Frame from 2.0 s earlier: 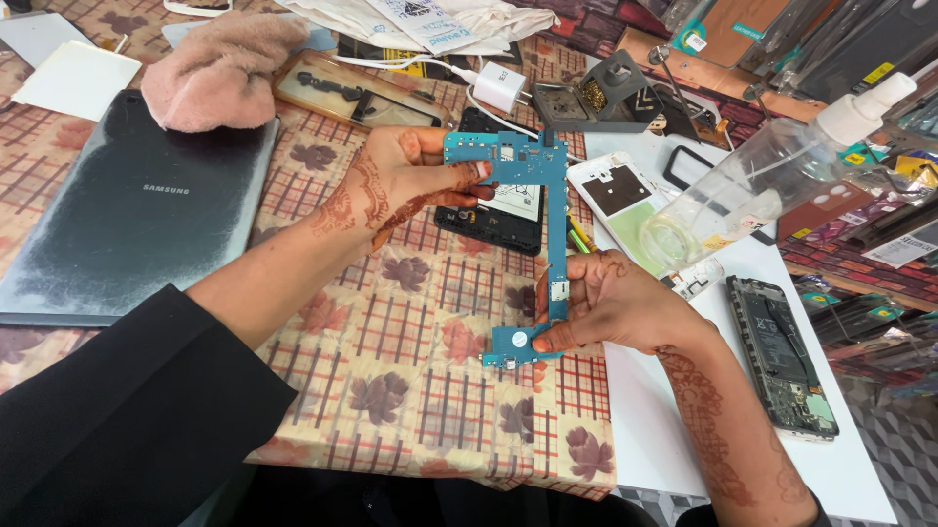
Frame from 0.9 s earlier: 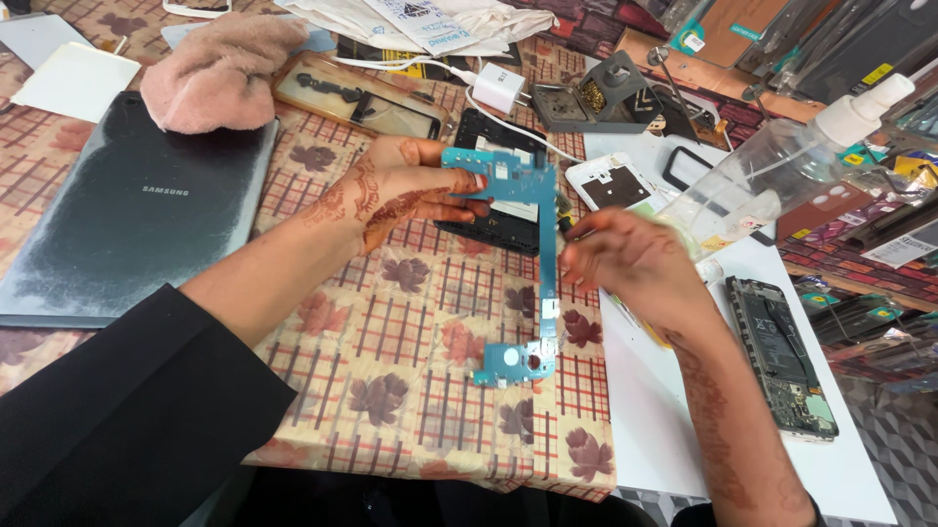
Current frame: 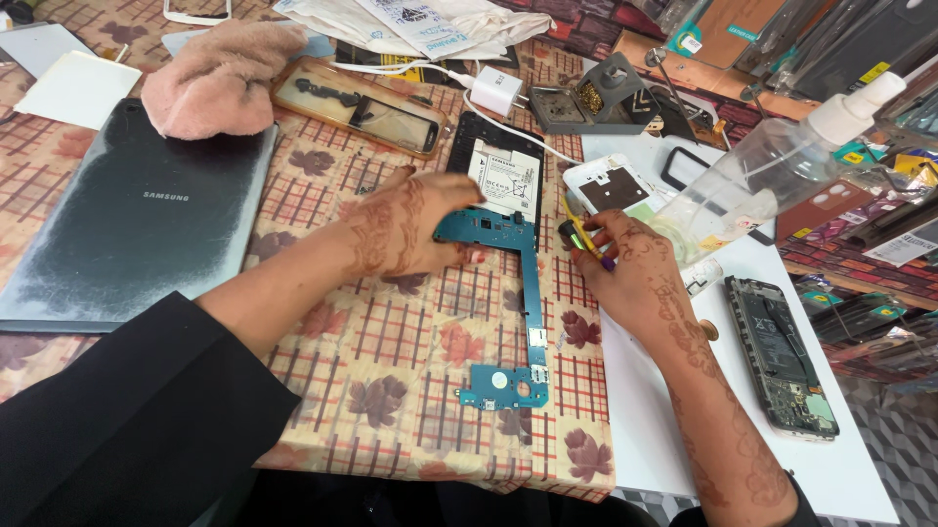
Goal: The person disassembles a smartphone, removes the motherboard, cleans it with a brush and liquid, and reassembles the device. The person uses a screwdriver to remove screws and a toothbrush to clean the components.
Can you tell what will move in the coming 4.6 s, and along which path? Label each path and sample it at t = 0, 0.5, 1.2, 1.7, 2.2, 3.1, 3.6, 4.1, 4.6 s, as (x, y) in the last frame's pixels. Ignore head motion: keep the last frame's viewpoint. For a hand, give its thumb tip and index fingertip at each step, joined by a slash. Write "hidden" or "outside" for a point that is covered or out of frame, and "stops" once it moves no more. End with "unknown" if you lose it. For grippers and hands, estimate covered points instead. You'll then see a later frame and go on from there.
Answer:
blue C-shaped motherboard: (531, 293) (526, 341) (463, 378) (401, 347) (362, 323) (366, 331) (360, 340) stops
black device chassis with white Samsung battery: (498, 181) (504, 202) (506, 228) (500, 259) (497, 283) (498, 282) (490, 301) stops
yellow and purple toothbrush: (602, 256) (596, 243) hidden hidden (591, 252) (605, 238) (613, 236) (606, 229) (576, 236)
left hand: (477, 258)/(476, 199) (461, 289)/(472, 248) (438, 288)/(475, 263) (466, 219)/(467, 230) (480, 219)/(466, 217) (482, 280)/(468, 198) (473, 300)/(465, 216) stops
right hand: (577, 253)/(589, 224) (577, 244)/(585, 220) (528, 303)/(539, 226) (523, 347)/(528, 225) (569, 258)/(579, 207) (620, 243)/(601, 216) (581, 256)/(595, 214) (583, 231)/(580, 199) (570, 248)/(563, 221)

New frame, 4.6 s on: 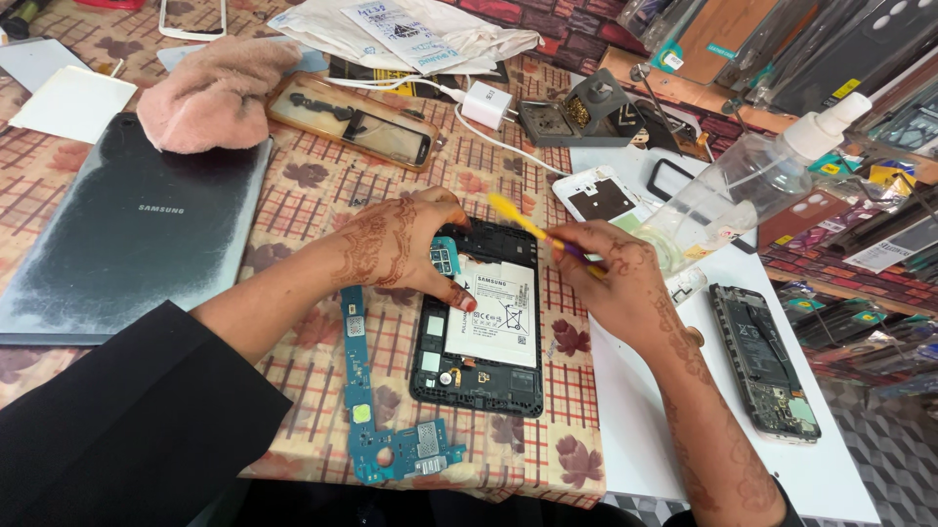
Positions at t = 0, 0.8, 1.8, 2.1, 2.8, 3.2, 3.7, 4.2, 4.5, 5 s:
blue C-shaped motherboard: (356, 354) (351, 335) stops
yellow and purple toothbrush: (564, 246) (525, 262) (523, 241) (522, 245) (603, 256) (587, 269) (568, 250) (531, 261) (568, 252) (551, 257)
left hand: (464, 314)/(456, 232) (435, 289)/(429, 229) (434, 290)/(433, 229) (446, 298)/(436, 232) (454, 304)/(436, 209) (453, 304)/(434, 214) (454, 303)/(434, 215) (450, 301)/(434, 213) (447, 298)/(435, 219) (442, 262)/(437, 211)
right hand: (559, 257)/(552, 231) (538, 271)/(522, 249) (525, 252)/(513, 225) (525, 254)/(513, 229) (613, 264)/(608, 250) (596, 276)/(586, 263) (569, 259)/(560, 240) (541, 268)/(530, 251) (573, 261)/(570, 244) (559, 272)/(551, 255)

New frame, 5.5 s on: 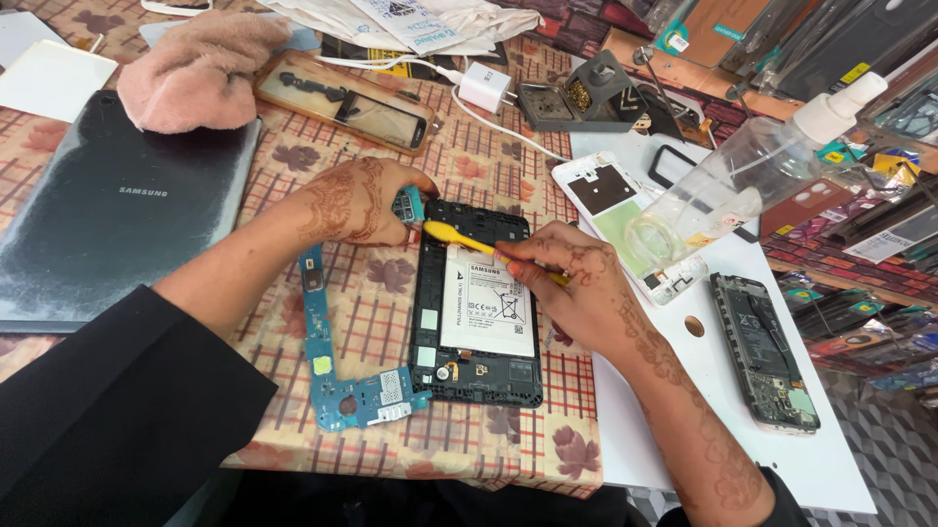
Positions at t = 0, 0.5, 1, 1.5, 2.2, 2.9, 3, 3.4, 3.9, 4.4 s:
blue C-shaped motherboard: (317, 312) (280, 305) (289, 303) (293, 308) (296, 309) stops
yellow and purple toothbrush: (507, 256) (517, 265) (513, 350) (509, 342) (564, 362) (598, 350) (566, 339) (567, 346) (611, 353) (620, 330)
left hand: (401, 239)/(425, 190) (398, 238)/(433, 193) (440, 242)/(434, 194) (442, 250)/(435, 196) (439, 255)/(435, 201) stops
right hand: (514, 273)/(500, 251) (531, 286)/(510, 265) (526, 356)/(505, 343) (524, 355)/(500, 339) (576, 371)/(555, 357) (607, 357)/(583, 340) (579, 347)/(558, 329) (578, 349)/(560, 338) (616, 353)/(598, 348) (631, 321)/(619, 315)

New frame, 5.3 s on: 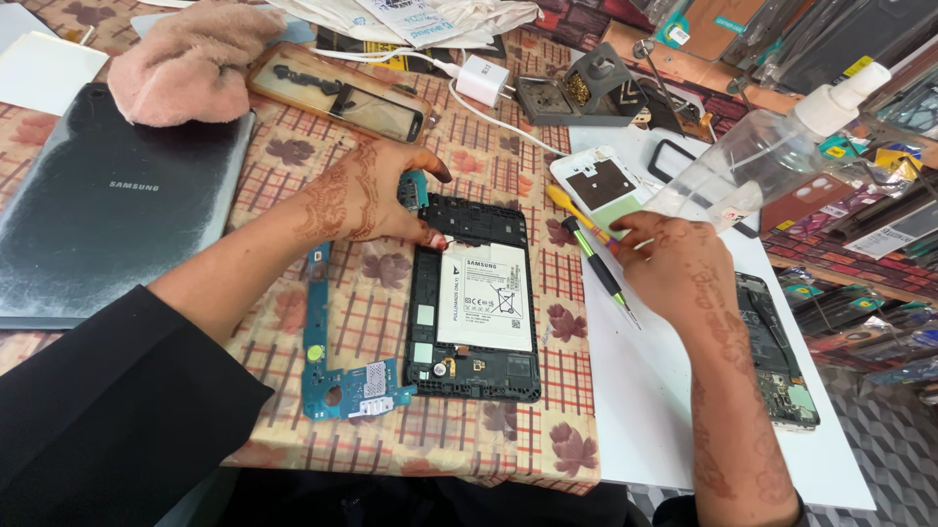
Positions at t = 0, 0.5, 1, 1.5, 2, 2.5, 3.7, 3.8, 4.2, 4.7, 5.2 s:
blue C-shaped motherboard: (317, 307) (328, 305) (363, 298) (393, 301) (396, 302) (401, 305) (426, 300) stops
yellow and purple toothbrush: (608, 242) (597, 248) (606, 264) stops
left hand: (436, 248)/(438, 177) (441, 248)/(469, 175) (451, 231)/(462, 171) (466, 210)/(465, 167) (380, 303)/(448, 203) (384, 305)/(459, 213) (414, 281)/(453, 197) (415, 280)/(453, 196) (411, 290)/(455, 205) (413, 302)/(463, 218) (411, 284)/(457, 207)
right hand: (624, 247)/(616, 224) (568, 247)/(575, 237) (491, 291)/(491, 273) (468, 294)/(459, 258) (469, 336)/(454, 282) (478, 370)/(448, 357) (473, 373)/(460, 348) (475, 398)/(457, 351) (480, 427)/(452, 357) (481, 418)/(456, 362) (477, 416)/(460, 364)

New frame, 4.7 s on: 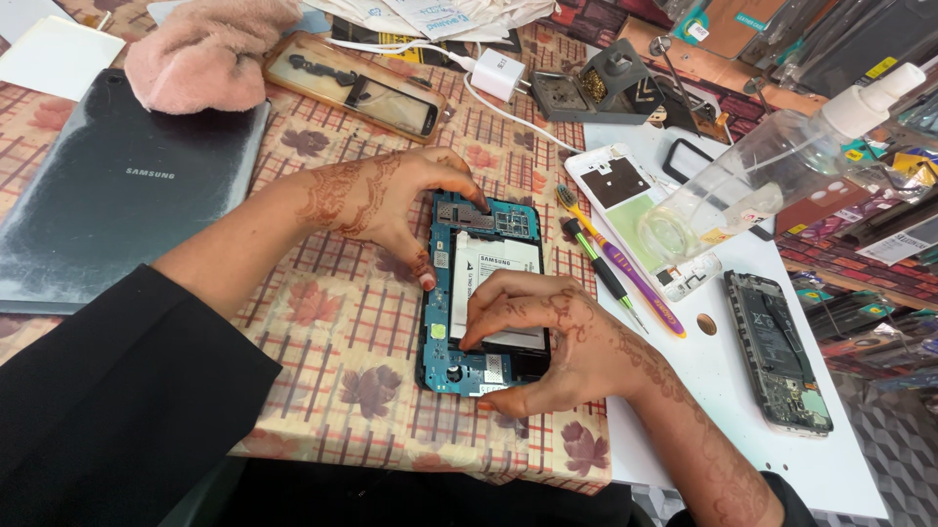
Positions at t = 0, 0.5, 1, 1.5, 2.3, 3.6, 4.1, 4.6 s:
blue C-shaped motherboard: (438, 293) (439, 291) (437, 293) (437, 290) (438, 291) (438, 285) (439, 266) (439, 272)
left hand: (425, 294)/(477, 211) (423, 276)/(471, 200) (426, 273)/(471, 196) (430, 274)/(477, 197) (431, 285)/(480, 205) (405, 329)/(487, 211) (416, 303)/(484, 268) (408, 321)/(493, 244)
right hand: (492, 412)/(468, 354) (488, 409)/(473, 357) (489, 410)/(478, 358) (489, 403)/(481, 357) (489, 421)/(482, 365) (497, 408)/(484, 353) (503, 399)/(492, 268) (510, 340)/(476, 272)

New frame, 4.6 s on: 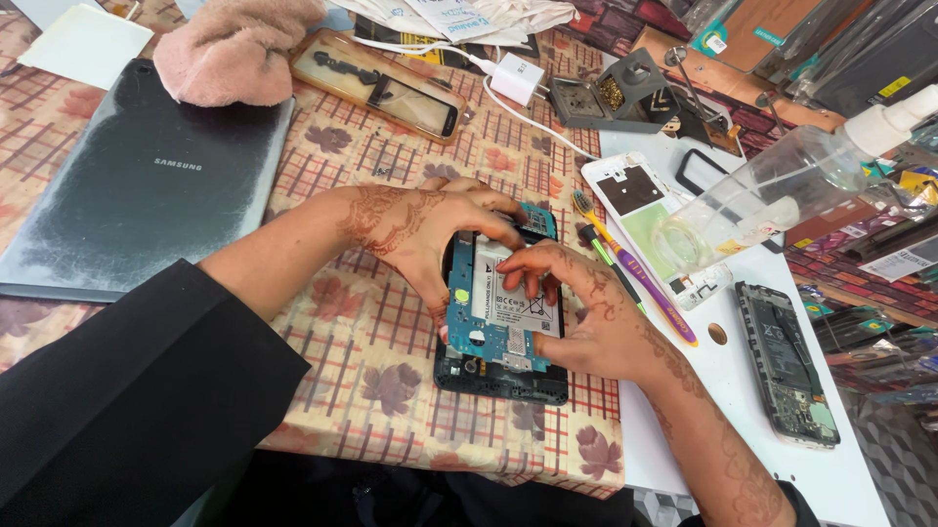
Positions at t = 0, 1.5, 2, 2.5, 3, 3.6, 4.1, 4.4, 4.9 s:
blue C-shaped motherboard: (462, 272) (462, 293) (462, 296) (461, 297) (463, 293) (459, 297) stops
left hand: (429, 319)/(515, 247) (425, 366)/(536, 204) (427, 357)/(528, 206) (427, 359)/(527, 211) (464, 354)/(538, 208) (466, 354)/(525, 215) (481, 352)/(512, 200) stops
right hand: (531, 343)/(501, 274) (514, 342)/(498, 319) (514, 350)/(508, 335) (526, 364)/(507, 349) (518, 382)/(531, 368) (511, 368)/(522, 357) (544, 344)/(530, 343) (534, 353)/(508, 349) (505, 361)/(509, 346)

